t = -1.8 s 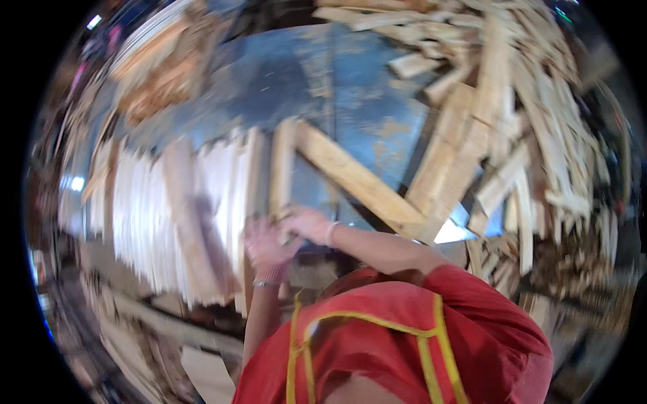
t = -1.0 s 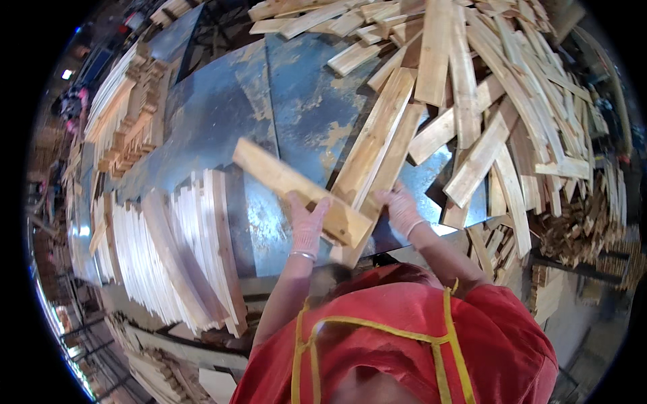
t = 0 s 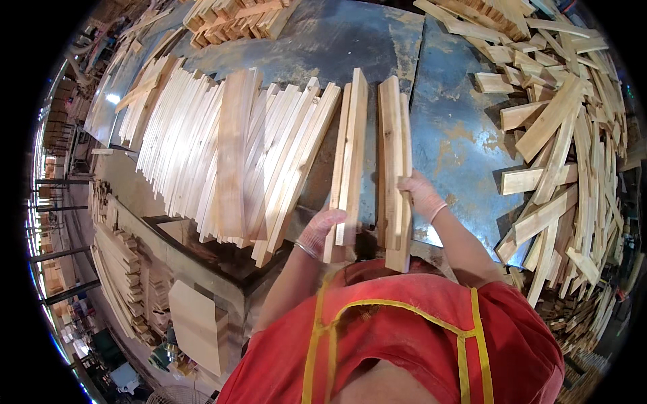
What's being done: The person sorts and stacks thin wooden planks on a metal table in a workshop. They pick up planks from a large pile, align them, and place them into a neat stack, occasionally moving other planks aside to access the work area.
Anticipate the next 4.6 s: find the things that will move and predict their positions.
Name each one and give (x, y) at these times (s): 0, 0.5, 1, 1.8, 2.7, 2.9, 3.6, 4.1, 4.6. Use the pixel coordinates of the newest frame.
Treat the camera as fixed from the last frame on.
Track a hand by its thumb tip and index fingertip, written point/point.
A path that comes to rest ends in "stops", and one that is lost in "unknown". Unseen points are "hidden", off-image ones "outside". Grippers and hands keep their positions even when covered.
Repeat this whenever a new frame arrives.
tan wooden plank: (350, 162) (309, 155) hidden hidden hidden hidden hidden hidden hidden
pair of long wooden planks: (394, 172) (345, 151) (372, 157) hidden hidden hidden hidden hidden hidden
long pale wooden plank: (558, 151) (558, 151) (554, 150) (509, 130) (549, 110) (549, 110) hidden hidden hidden
golden wooden plank: (549, 117) (549, 117) (549, 117) (549, 117) (486, 114) (507, 96) (539, 98) stops
pale knotted wooden plank: hidden hidden (603, 150) (603, 150) (603, 150) (603, 150) (606, 148) (604, 171) (468, 149)
left hand: (344, 215)/(355, 209) (356, 197)/(343, 167) (459, 199)/(456, 170) (338, 206)/(329, 187) (363, 218)/(353, 184) (413, 217)/(412, 185) (475, 214)/(477, 190) (464, 229)/(466, 203) (460, 185)/(453, 163)
right hand: (397, 181)/(397, 169) (341, 176)/(338, 164) (537, 159)/(545, 156) (513, 132)/(511, 125) (479, 164)/(485, 154) (539, 156)/(536, 139) (601, 144)/(605, 146) (589, 193)/(584, 187) (445, 256)/(442, 237)

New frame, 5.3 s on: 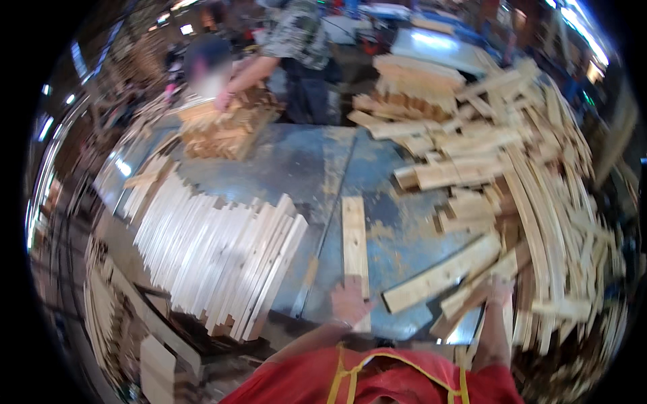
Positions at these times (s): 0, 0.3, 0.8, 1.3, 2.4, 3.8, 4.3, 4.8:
pale knotted wooden plank: (355, 261) (352, 248) (328, 272) (280, 268) hidden hidden hidden hidden
light wooden plank: (485, 281) (480, 295) (471, 237) (318, 285) (283, 279) hidden hidden hidden
wide pale wooden plank: (442, 273) (442, 273) (442, 273) (442, 273) (438, 257) (305, 231) (289, 204) (302, 219)
long light wooden plank: (501, 331) (501, 331) (501, 331) (501, 331) (519, 233) (309, 233) (286, 202) (308, 223)
thin wooden plank: hidden hidden hidden (464, 296) (464, 296) (432, 271) (366, 236) (342, 255)
left hand: (372, 300)/(357, 281) (369, 298)/(354, 279) (313, 308)/(321, 297) (271, 310)/(259, 294) (408, 316)/(400, 289) (311, 252)/(303, 245) (288, 227)/(277, 217) (294, 267)/(285, 252)
right hand: (493, 276)/(507, 276) (492, 273)/(512, 271) (478, 212)/(482, 199) (317, 279)/(324, 270) (506, 274)/(503, 266) (426, 299)/(442, 273) (355, 249)/(369, 229) (325, 275)/(333, 262)

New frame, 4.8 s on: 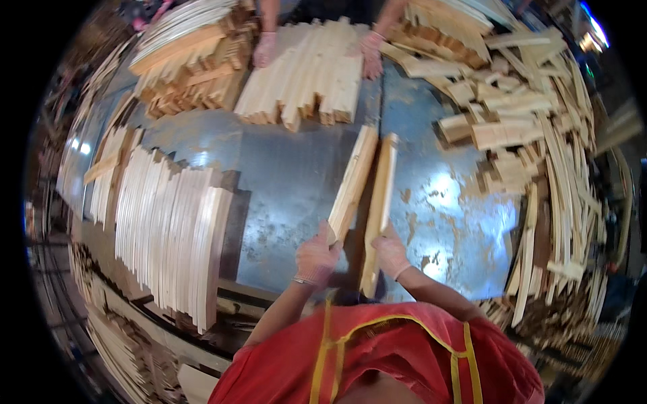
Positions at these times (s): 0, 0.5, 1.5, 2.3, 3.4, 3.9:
golden wooden plank: (505, 133) (505, 133) (505, 133) (505, 133) (505, 133) (520, 130)
wide pale wooden plank: (351, 187) (389, 209) (360, 236) (349, 205) (271, 212) hidden
long light wooden plank: (355, 189) (365, 216) (359, 225) (347, 199) hidden hidden
thin wooden plank: (379, 212) (370, 216) (365, 223) (352, 197) hidden hidden
left hand: (342, 246)/(322, 224) (354, 230)/(364, 222) (344, 244)/(340, 238) (349, 233)/(325, 216) (378, 189)/(371, 159) (502, 110)/(490, 89)
right hand: (371, 243)/(376, 224) (477, 163)/(480, 157) (360, 278)/(368, 246) (347, 273)/(340, 251) (514, 168)/(509, 165) (512, 137)/(501, 136)

